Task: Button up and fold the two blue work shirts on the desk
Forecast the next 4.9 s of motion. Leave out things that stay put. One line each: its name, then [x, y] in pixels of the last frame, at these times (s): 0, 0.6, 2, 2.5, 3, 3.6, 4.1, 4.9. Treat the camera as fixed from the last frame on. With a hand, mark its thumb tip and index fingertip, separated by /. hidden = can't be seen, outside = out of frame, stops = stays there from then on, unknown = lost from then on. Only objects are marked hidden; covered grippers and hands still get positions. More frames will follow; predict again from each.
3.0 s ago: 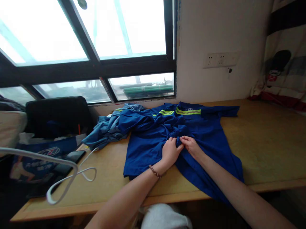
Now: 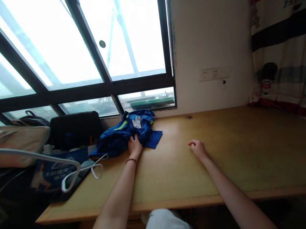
left hand: [141, 142]/[138, 136] [180, 157]/[184, 152] [178, 158]/[181, 153] [178, 158]/[182, 154] [178, 158]/[182, 154] [178, 158]/[182, 154] [178, 158]/[181, 154] [143, 141]/[141, 136]

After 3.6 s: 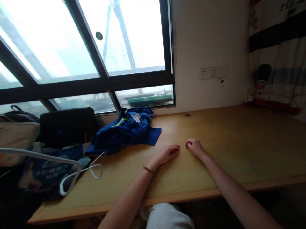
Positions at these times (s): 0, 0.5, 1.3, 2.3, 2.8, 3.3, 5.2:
dark blue work shirt with yellow stripes: [127, 130] [127, 130] [126, 131] [136, 137] [166, 150] [165, 151] hidden
left hand: [178, 154]/[181, 150] [178, 154]/[181, 150] [143, 137]/[140, 133] [113, 106]/[113, 107] [162, 142]/[161, 136] [156, 148]/[157, 141] unknown

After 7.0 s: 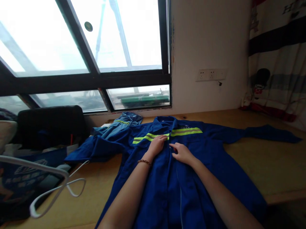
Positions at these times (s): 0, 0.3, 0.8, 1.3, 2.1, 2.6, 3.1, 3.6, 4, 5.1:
left hand: [165, 141]/[169, 138] [169, 141]/[170, 140] [171, 140]/[171, 143] [167, 143]/[170, 142] [169, 138]/[167, 139] [168, 140]/[165, 140] [168, 140]/[167, 140] [167, 139]/[165, 141] [166, 139]/[162, 138] [165, 134]/[164, 129]
right hand: [174, 152]/[170, 144] [173, 155]/[169, 156] [169, 149]/[172, 142] [174, 140]/[173, 140] unknown

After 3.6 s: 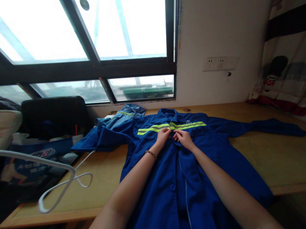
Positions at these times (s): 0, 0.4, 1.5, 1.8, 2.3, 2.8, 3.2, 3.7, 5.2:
dark blue work shirt with yellow stripes: [178, 160] [178, 160] [180, 157] [181, 157] [180, 159] [179, 160] [179, 160] [180, 159] [182, 148]
left hand: [173, 130]/[171, 132] [171, 130]/[167, 129] [170, 125]/[168, 120] [171, 135]/[170, 132] [172, 138]/[170, 137] [171, 138]/[170, 138] [173, 138]/[172, 139] [172, 137]/[170, 139] [174, 134]/[175, 128]
right hand: [176, 133]/[172, 132] [176, 134]/[172, 128] [179, 140]/[174, 136] [182, 135]/[178, 134] [177, 137]/[174, 136] [177, 136]/[174, 136] [175, 138]/[175, 138] [173, 141]/[175, 138] [178, 138]/[178, 138]

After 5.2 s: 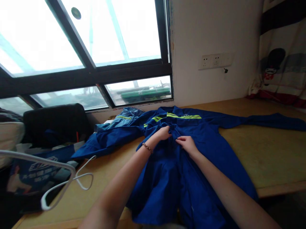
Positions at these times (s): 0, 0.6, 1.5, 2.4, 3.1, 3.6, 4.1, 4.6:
left hand: [172, 136]/[173, 130] [169, 147]/[168, 146] [170, 140]/[170, 140] [173, 142]/[172, 144] [170, 141]/[167, 140] [169, 142]/[166, 139] [171, 142]/[167, 137] [173, 142]/[170, 137]
right hand: [176, 140]/[176, 140] [175, 150]/[172, 147] [177, 142]/[174, 139] [173, 145]/[174, 146] [171, 147]/[171, 140] [171, 146]/[168, 137] [173, 142]/[171, 136] [187, 161]/[188, 158]

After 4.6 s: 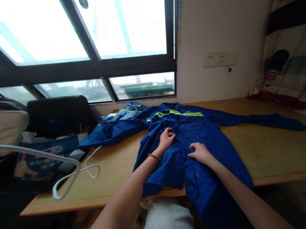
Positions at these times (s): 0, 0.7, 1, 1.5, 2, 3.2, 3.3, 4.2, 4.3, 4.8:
dark blue work shirt with yellow stripes: [184, 144] [186, 137] [185, 138] [184, 139] stops
left hand: [176, 135]/[173, 130] [178, 134]/[179, 126] [183, 146]/[185, 143] [180, 148]/[180, 146] [180, 141]/[178, 140] [179, 137]/[178, 138] [179, 137]/[178, 138] [179, 138]/[177, 139] [178, 138]/[175, 139] [178, 140]/[172, 135]
right hand: [189, 153]/[190, 150] [187, 137]/[185, 135] [191, 130]/[189, 131] [188, 135]/[184, 133] [183, 139]/[179, 138] [185, 136]/[181, 137] [184, 137]/[181, 137] [178, 143]/[181, 140] [178, 142]/[180, 139] [179, 143]/[176, 135]

